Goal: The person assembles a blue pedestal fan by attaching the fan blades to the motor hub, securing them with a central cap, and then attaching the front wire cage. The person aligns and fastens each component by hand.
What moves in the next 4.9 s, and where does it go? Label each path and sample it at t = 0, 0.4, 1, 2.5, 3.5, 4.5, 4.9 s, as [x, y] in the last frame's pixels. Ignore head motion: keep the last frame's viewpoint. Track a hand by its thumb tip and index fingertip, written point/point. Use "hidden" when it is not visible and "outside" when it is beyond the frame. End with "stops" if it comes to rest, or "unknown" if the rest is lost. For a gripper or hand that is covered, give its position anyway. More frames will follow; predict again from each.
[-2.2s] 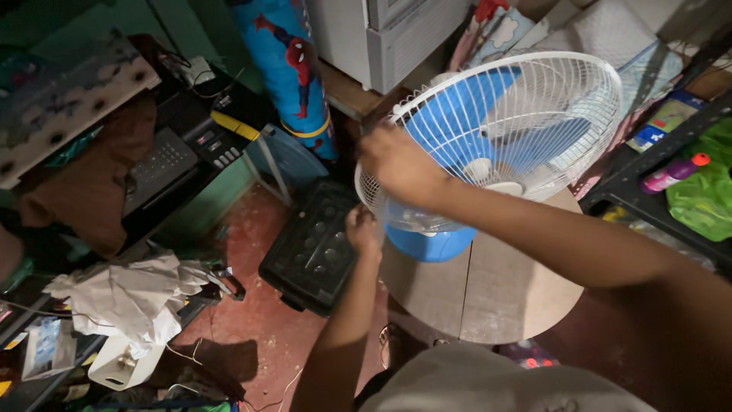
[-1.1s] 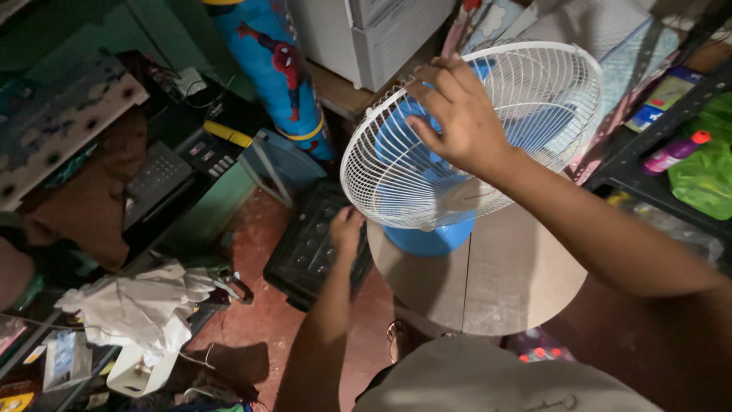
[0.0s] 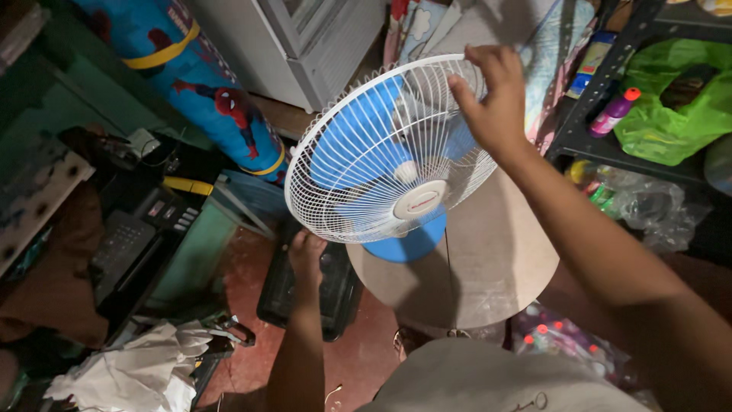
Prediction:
blue fan with white wire cage: [395, 158] [396, 156] [401, 149] [414, 146] [394, 148] [393, 145] [390, 143]
white plastic fan rim band: [372, 82] [371, 79] [392, 63] [413, 64] [404, 64] [400, 63] [396, 62]
left hand: [315, 230]/[314, 225] [278, 214]/[278, 205] [368, 92]/[352, 73] [469, 79]/[463, 60] [513, 110]/[512, 101] [503, 128]/[510, 104] [509, 118]/[511, 105]
right hand: [454, 82]/[469, 54] [456, 87]/[469, 53] [460, 85]/[483, 48] [525, 138]/[517, 129] [504, 158]/[510, 148] [491, 161]/[495, 147] [489, 159]/[494, 153]

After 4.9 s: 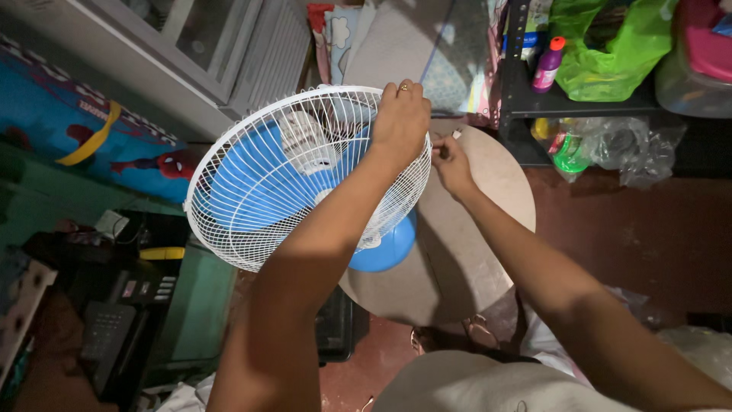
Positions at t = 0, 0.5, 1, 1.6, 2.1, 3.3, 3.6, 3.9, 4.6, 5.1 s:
blue fan with white wire cage: [311, 181] [313, 183] [312, 185] [315, 189] [308, 190] [307, 204] stops
white plastic fan rim band: [297, 97] [300, 98] [299, 98] [299, 101] [285, 99] [276, 115] [277, 115] [273, 120] [248, 137] [248, 140]
left hand: [417, 122]/[416, 108] [418, 123]/[418, 108] [417, 125]/[418, 110] [333, 87]/[320, 87] [310, 86]/[287, 88] [322, 103]/[299, 111] [322, 102]/[303, 107] [322, 100]/[302, 102] [190, 220]/[185, 218] [197, 229]/[184, 227]
right hand: [428, 156]/[431, 149] [431, 154]/[432, 148] [432, 156]/[434, 149] [438, 146]/[424, 144] [386, 77]/[382, 80] [334, 102]/[334, 96] [335, 108]/[331, 92] [332, 105]/[337, 97] [335, 102]/[333, 87] [336, 102]/[335, 85]

